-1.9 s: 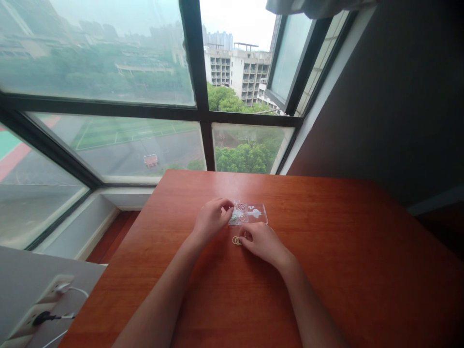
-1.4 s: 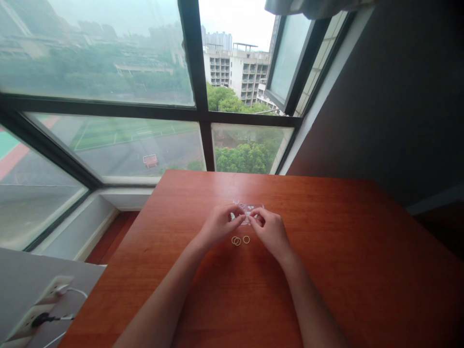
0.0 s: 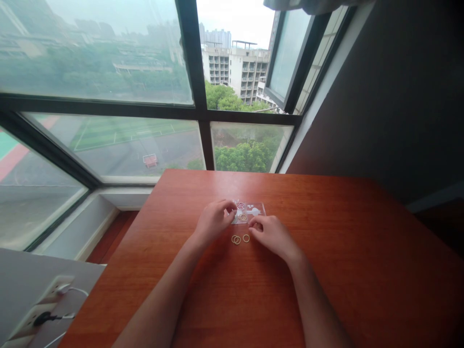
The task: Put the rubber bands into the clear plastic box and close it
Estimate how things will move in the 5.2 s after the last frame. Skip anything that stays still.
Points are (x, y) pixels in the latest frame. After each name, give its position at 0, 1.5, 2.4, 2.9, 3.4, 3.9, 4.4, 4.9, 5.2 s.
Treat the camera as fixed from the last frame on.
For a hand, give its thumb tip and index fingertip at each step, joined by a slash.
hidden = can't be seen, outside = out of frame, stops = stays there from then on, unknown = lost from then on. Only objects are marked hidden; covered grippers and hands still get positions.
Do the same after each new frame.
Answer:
yellow rubber band: (246, 238) (246, 218) (242, 217) hidden hidden hidden hidden hidden hidden
yellow rubber band: (237, 240) (237, 240) (237, 240) (238, 240) (245, 216) stops
left hand: (233, 213)/(236, 214) (244, 219)/(246, 222) (232, 214)/(236, 214) (232, 214)/(236, 213) (239, 216)/(241, 218) (238, 216)/(240, 217) stops
right hand: (253, 229)/(249, 231) (250, 219)/(249, 219) (250, 222)/(247, 222) (241, 239)/(242, 243) (250, 219)/(250, 220) (250, 217)/(249, 218) (250, 219)/(247, 220) stops

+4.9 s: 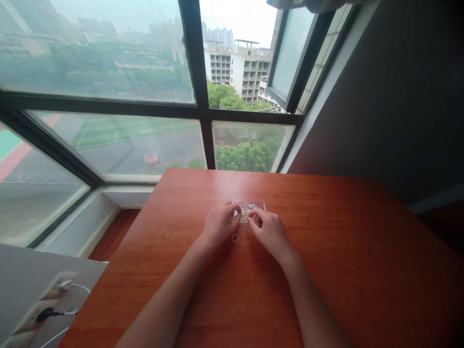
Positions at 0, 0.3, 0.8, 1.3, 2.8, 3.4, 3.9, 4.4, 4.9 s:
yellow rubber band: (235, 238) (235, 238) (236, 240) (246, 217) hidden hidden hidden hidden hidden
left hand: (237, 215)/(240, 216) (236, 213)/(238, 215) (232, 210)/(235, 211) (244, 217)/(246, 220) (235, 211)/(228, 196) (236, 223)/(234, 202) (239, 225)/(236, 205) stops
right hand: (250, 219)/(249, 221) (250, 221)/(247, 222) (239, 239)/(239, 240) (252, 217)/(251, 217) (270, 212)/(269, 210) (265, 216)/(263, 210) (252, 219)/(256, 199) (247, 224)/(246, 208) (244, 223)/(245, 207)

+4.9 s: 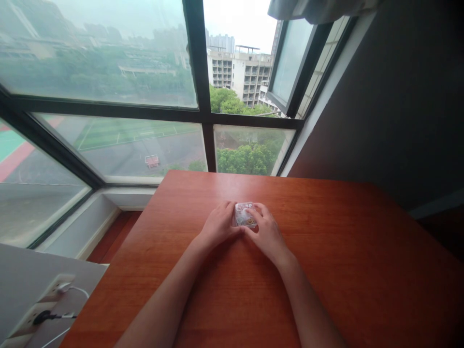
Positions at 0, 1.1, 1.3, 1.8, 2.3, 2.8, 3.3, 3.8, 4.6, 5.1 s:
clear plastic box: (245, 215) (245, 216) (246, 217) (246, 218) (247, 219) (247, 219) (246, 214) (279, 202) (298, 205) (298, 205)
left hand: (242, 228)/(240, 209) (243, 231)/(242, 205) (242, 232)/(243, 206) (245, 233)/(243, 210) (243, 233)/(244, 211) (244, 233)/(243, 211) (238, 224)/(241, 202) (237, 222)/(242, 206) (246, 223)/(250, 214) (246, 224)/(249, 224)
right hand: (245, 226)/(246, 211) (247, 229)/(248, 208) (250, 231)/(250, 205) (250, 231)/(249, 208) (252, 231)/(248, 209) (253, 231)/(248, 210) (243, 227)/(251, 213) (279, 211)/(284, 206) (254, 215)/(251, 221) (246, 220)/(246, 230)

